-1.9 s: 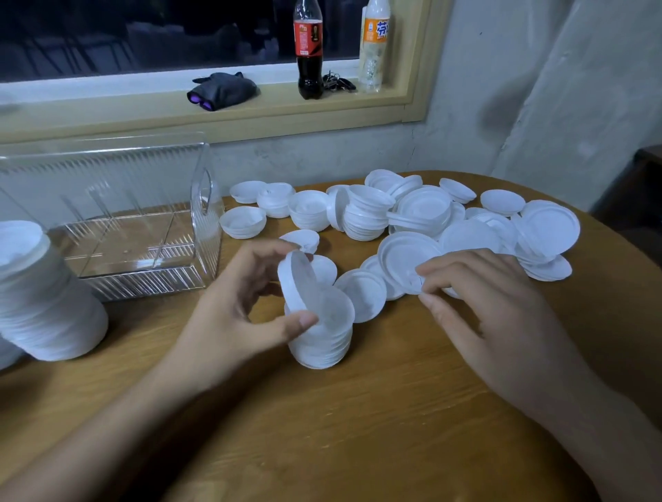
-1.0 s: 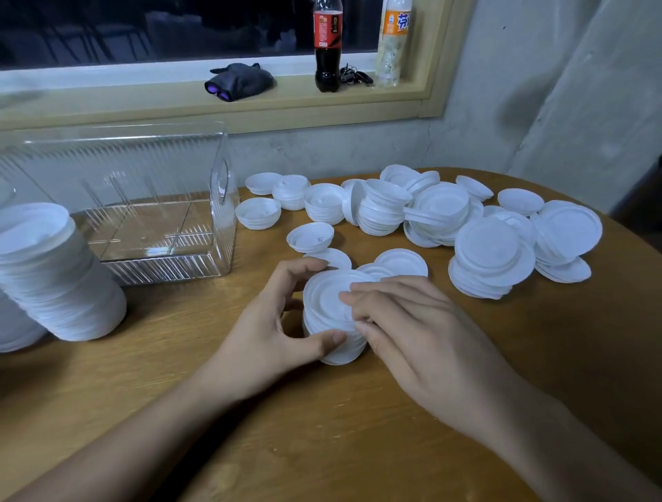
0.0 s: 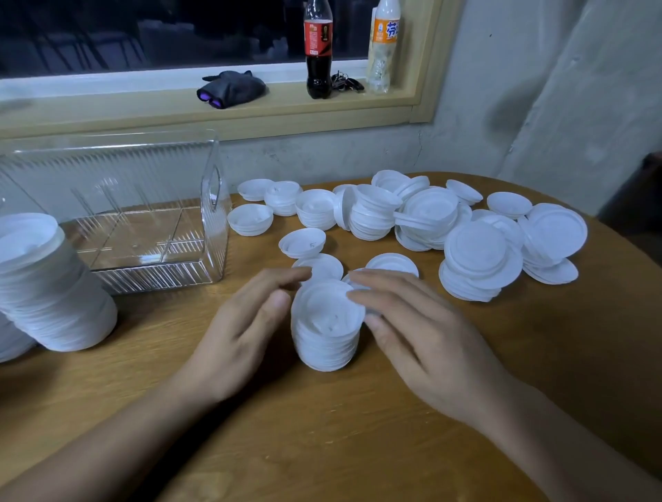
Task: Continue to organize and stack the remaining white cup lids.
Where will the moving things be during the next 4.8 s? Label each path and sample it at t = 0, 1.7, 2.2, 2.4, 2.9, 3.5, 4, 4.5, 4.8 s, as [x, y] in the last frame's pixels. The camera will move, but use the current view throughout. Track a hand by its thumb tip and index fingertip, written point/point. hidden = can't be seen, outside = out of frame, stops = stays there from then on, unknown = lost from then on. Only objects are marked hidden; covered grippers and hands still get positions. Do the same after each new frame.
white cup lid: [319, 270] hidden [335, 302] [335, 305] [332, 302] hidden hidden hidden hidden
white cup lid: [392, 269] [392, 269] [388, 275] [391, 276] [372, 258] [324, 297] [331, 297] hidden hidden
white cup lid: [302, 243] [302, 243] [302, 243] [302, 243] [302, 243] [283, 241] [288, 245] [336, 273] [333, 291]

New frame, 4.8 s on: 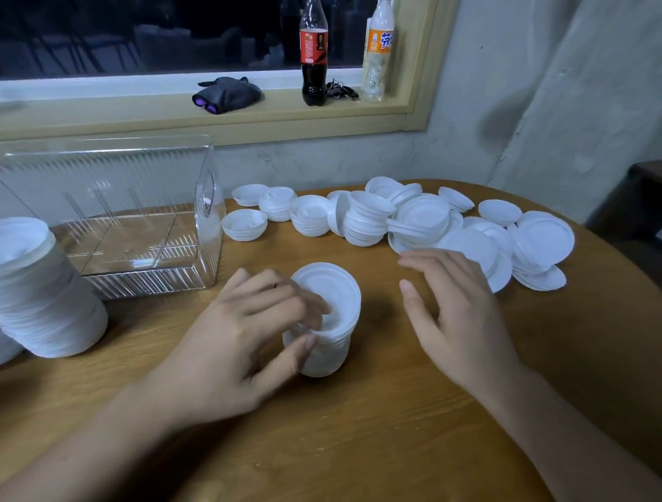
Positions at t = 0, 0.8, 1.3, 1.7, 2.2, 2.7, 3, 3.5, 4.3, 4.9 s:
white cup lid: [412, 227] [408, 224] [406, 235] [398, 281] [402, 291] [405, 282] [400, 272] [356, 266] [317, 299] [320, 298]
white cup lid: hidden [409, 231] [403, 258] [391, 310] stops
white cup lid: [372, 203] [372, 203] [373, 201] [370, 188] [361, 233] [341, 295] [338, 300] [324, 302] hidden hidden
left hand: [310, 330]/[308, 333] [300, 216]/[308, 224] [351, 216]/[361, 196] [350, 203]/[351, 198] [328, 268]/[322, 262] [318, 329]/[315, 321] [337, 343]/[312, 324] [344, 341]/[330, 235] [333, 354]/[329, 258] [274, 250]/[272, 232]
right hand: [409, 284]/[403, 267] [411, 236]/[422, 241] [413, 277]/[417, 271] [404, 330]/[400, 328] [417, 308]/[411, 302] [409, 307]/[407, 305] [416, 295]/[412, 301] [393, 296]/[386, 300] [342, 329]/[325, 319] [401, 325]/[402, 316]

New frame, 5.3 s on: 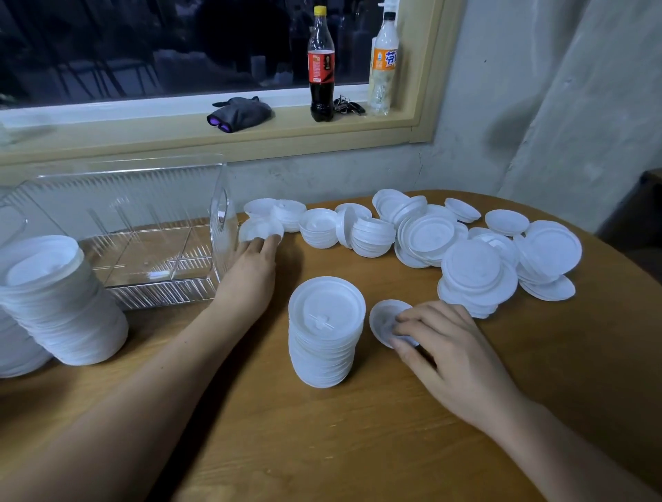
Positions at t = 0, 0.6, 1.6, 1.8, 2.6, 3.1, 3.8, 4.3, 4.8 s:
white cup lid: [393, 323] [391, 318] [345, 275] [335, 284] [324, 310] [331, 307] [331, 307] [331, 307] hidden
white cup lid: [261, 230] [272, 255] [324, 313] [320, 320] hidden hidden hidden hidden hidden
white cup lid: hidden [279, 274] [265, 269] [265, 269] [265, 269] [271, 267] [259, 284] [257, 244] [300, 241]
white cup lid: hidden hidden hidden hidden hidden hidden [366, 231] [371, 237] [396, 293]
left hand: [263, 270]/[269, 245] [265, 279]/[269, 270] [321, 344]/[322, 339] [314, 346]/[315, 341] [310, 348]/[299, 287] [267, 291]/[269, 272] [261, 302]/[263, 296] [252, 270]/[256, 262] [286, 281]/[289, 274]
right hand: [398, 343]/[396, 338] [405, 339]/[398, 343] [369, 303]/[364, 309] [358, 315]/[355, 322] [341, 343]/[339, 344] [386, 245]/[385, 244] [371, 226]/[378, 222] [406, 210]/[405, 215] [378, 267]/[384, 262]

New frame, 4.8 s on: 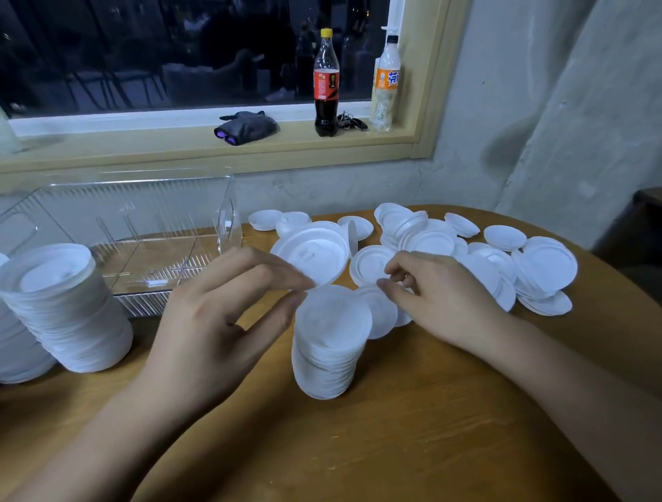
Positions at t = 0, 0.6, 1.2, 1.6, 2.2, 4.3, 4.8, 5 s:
white cup lid: [310, 255] [337, 293] [337, 317] hidden hidden hidden hidden hidden
white cup lid: [398, 305] [395, 291] [393, 276] [353, 304] [333, 311] hidden hidden hidden
white cup lid: [374, 312] [374, 312] [374, 312] [374, 312] [374, 312] [387, 248] [346, 284] [342, 289]
white cup lid: [352, 237] [352, 237] [352, 237] [352, 237] [352, 237] [351, 298] [329, 316] [324, 314]
left hand: [294, 292]/[298, 285] [316, 326]/[321, 321] [331, 348]/[322, 349] [334, 349]/[308, 303] [300, 292]/[307, 270] [319, 315]/[324, 319] [320, 343]/[316, 338] [319, 337]/[306, 324]
right hand: [381, 280]/[387, 274] [372, 315]/[384, 296] [407, 258]/[419, 272] [367, 274]/[381, 288] [386, 269]/[390, 282] [415, 275]/[408, 275] [377, 315]/[371, 320] [373, 320]/[366, 325]

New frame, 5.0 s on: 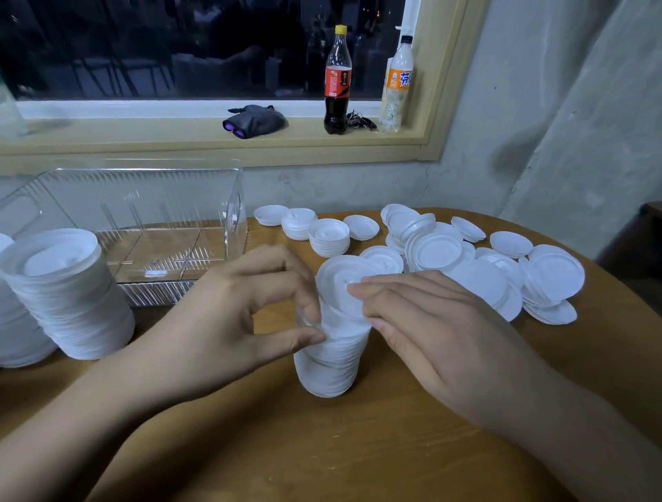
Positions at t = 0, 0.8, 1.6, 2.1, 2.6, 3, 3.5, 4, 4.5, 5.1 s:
growing stack of white cup lids: [331, 345] [331, 345] [331, 345] [331, 345] [331, 345] [331, 345] [331, 345] [341, 333] [336, 332] [335, 331]
white cup lid: [352, 288] [346, 304] [346, 304] [346, 304] [346, 304] [346, 304] hidden hidden hidden hidden
small bunch of white cup lids: [330, 236] [330, 236] [332, 237] [327, 250] [318, 245] [342, 231] [347, 295] [352, 292] hidden hidden
white cup lid: [382, 261] [382, 261] [379, 265] [380, 273] [385, 244] [413, 219] [383, 244] [379, 242] [352, 277] [349, 284]
left hand: [328, 335]/[315, 321] [311, 281]/[316, 258] [314, 255]/[319, 241] [313, 262]/[314, 260] [297, 253]/[301, 254] [304, 246]/[306, 250] [325, 318]/[324, 318] [362, 341]/[339, 228] [356, 344]/[346, 238] [348, 342]/[356, 245]
right hand: [382, 320]/[374, 325] [390, 300]/[369, 288] [398, 306]/[384, 293] [396, 289]/[384, 281] [409, 266]/[406, 253] [444, 248]/[442, 237] [422, 269]/[412, 262] [414, 267]/[401, 268] [392, 311]/[363, 308] [350, 327]/[332, 291]

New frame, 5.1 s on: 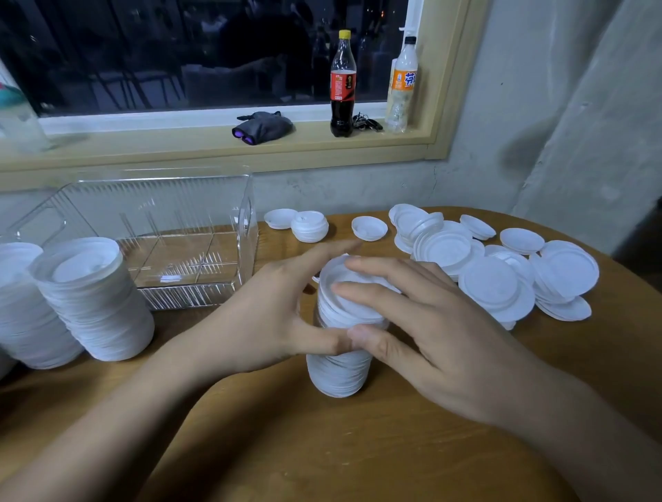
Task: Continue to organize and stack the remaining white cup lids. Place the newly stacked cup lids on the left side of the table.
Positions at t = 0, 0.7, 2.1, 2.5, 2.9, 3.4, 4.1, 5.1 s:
growing stack of white cup lids: [344, 329] [338, 337] [53, 390] [17, 370] [7, 364] [27, 375] stops
left hand: [358, 340]/[363, 246] [349, 392]/[326, 289] [54, 466]/[5, 413] [40, 496]/[27, 455] [22, 480]/[1, 424] [119, 429]/[111, 410] [318, 305]/[308, 272] [327, 282]/[326, 278]
right hand: [359, 325]/[341, 291] [342, 347]/[328, 305] outside outside outside [38, 360]/[36, 306] [373, 290]/[373, 277] [386, 294]/[388, 297]

